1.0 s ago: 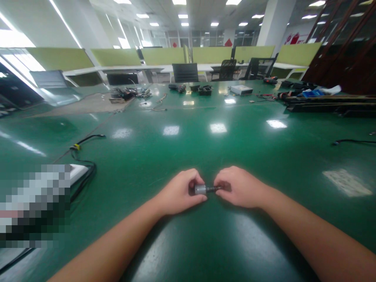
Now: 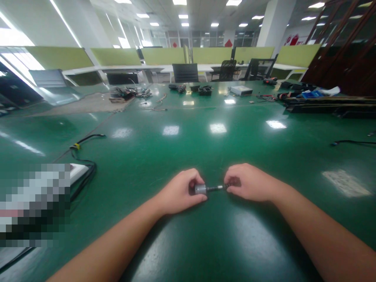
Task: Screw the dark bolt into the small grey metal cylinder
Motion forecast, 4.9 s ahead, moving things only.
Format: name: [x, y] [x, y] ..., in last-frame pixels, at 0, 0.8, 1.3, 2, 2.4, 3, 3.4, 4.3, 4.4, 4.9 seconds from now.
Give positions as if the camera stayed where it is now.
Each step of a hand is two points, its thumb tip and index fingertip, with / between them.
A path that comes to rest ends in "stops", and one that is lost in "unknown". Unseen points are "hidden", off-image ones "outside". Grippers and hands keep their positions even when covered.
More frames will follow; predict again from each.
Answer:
dark bolt: [230, 185] [213, 187] [214, 188] [214, 187] [216, 188] [220, 187] [221, 187] [228, 186] [231, 185] [214, 187]
right hand: [230, 189]/[228, 188] [210, 194]/[208, 191] [212, 192]/[210, 191] [214, 192]/[212, 191] [215, 192]/[213, 191] [220, 192]/[219, 191] [222, 191]/[220, 190] [228, 191]/[225, 189] [231, 190]/[227, 189] [215, 191]/[213, 189]

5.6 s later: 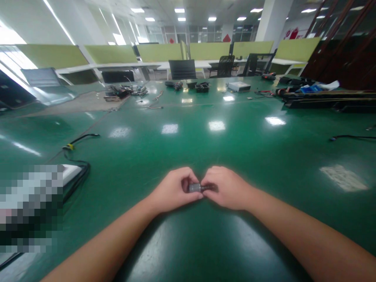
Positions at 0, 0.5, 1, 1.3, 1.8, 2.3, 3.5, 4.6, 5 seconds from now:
dark bolt: [207, 187] [208, 187] [208, 187] [209, 187] [211, 187] [215, 187] [226, 184] [208, 186] [208, 186]
right hand: [206, 193]/[204, 190] [206, 192]/[204, 190] [208, 192]/[207, 191] [209, 193]/[208, 191] [210, 192]/[210, 190] [213, 192]/[213, 190] [223, 190]/[222, 188] [203, 193]/[203, 191] [206, 191]/[203, 189]

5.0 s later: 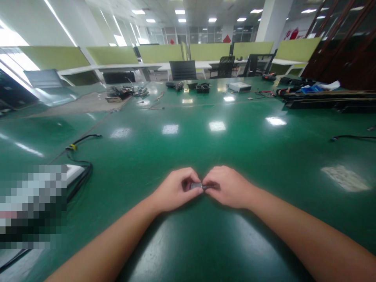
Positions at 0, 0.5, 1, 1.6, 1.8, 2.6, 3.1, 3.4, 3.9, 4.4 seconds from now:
dark bolt: [209, 186] [209, 188] [210, 188] [212, 188] [213, 187] [218, 186] [224, 184] [229, 181] [223, 183] [209, 187]
right hand: [207, 191]/[205, 189] [207, 194]/[205, 192] [207, 193]/[207, 192] [212, 193]/[210, 191] [213, 193]/[211, 191] [217, 190]/[216, 189] [222, 189]/[219, 188] [229, 186]/[226, 184] [218, 191]/[217, 187] [207, 193]/[204, 191]

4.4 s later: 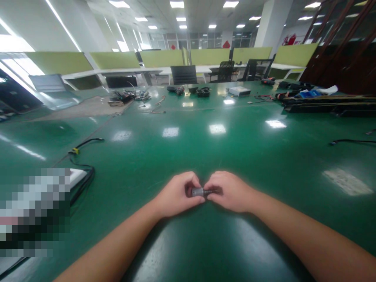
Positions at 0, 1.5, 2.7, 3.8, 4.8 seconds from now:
dark bolt: [210, 192] [211, 190] [212, 191] [220, 189] [222, 188]
right hand: [209, 197]/[206, 195] [209, 196]/[206, 194] [212, 199]/[210, 194] [219, 194]/[217, 192] [219, 193]/[216, 191]

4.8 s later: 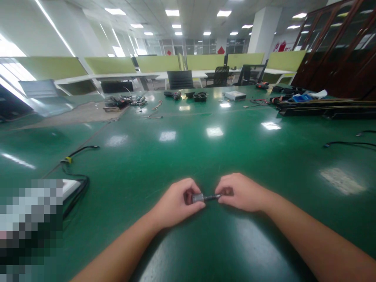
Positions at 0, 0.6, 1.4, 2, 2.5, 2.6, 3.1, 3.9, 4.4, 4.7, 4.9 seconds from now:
dark bolt: [223, 195] [212, 195] [213, 196] [213, 196] [214, 196] [214, 196] [217, 195] [223, 194] [228, 191] [221, 194] [210, 195]
right hand: [219, 200]/[217, 198] [209, 202]/[207, 200] [211, 201]/[208, 199] [212, 201]/[210, 200] [215, 201]/[212, 199] [215, 201]/[213, 199] [217, 200]/[216, 198] [223, 198]/[221, 197] [229, 196]/[226, 195] [220, 199]/[217, 198] [208, 201]/[206, 200]

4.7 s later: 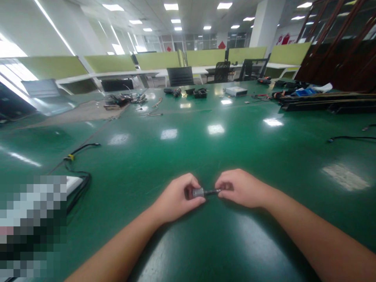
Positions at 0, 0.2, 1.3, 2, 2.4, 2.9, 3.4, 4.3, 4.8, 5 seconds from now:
dark bolt: [221, 190] [210, 191] [212, 193] [214, 193] [218, 192] [220, 192] [225, 191] [215, 193] stops
right hand: [220, 195]/[217, 194] [208, 197]/[207, 195] [211, 198]/[207, 197] [214, 197]/[211, 197] [218, 197]/[216, 196] [221, 196]/[218, 196] [225, 196]/[221, 195] [213, 197]/[210, 197] stops

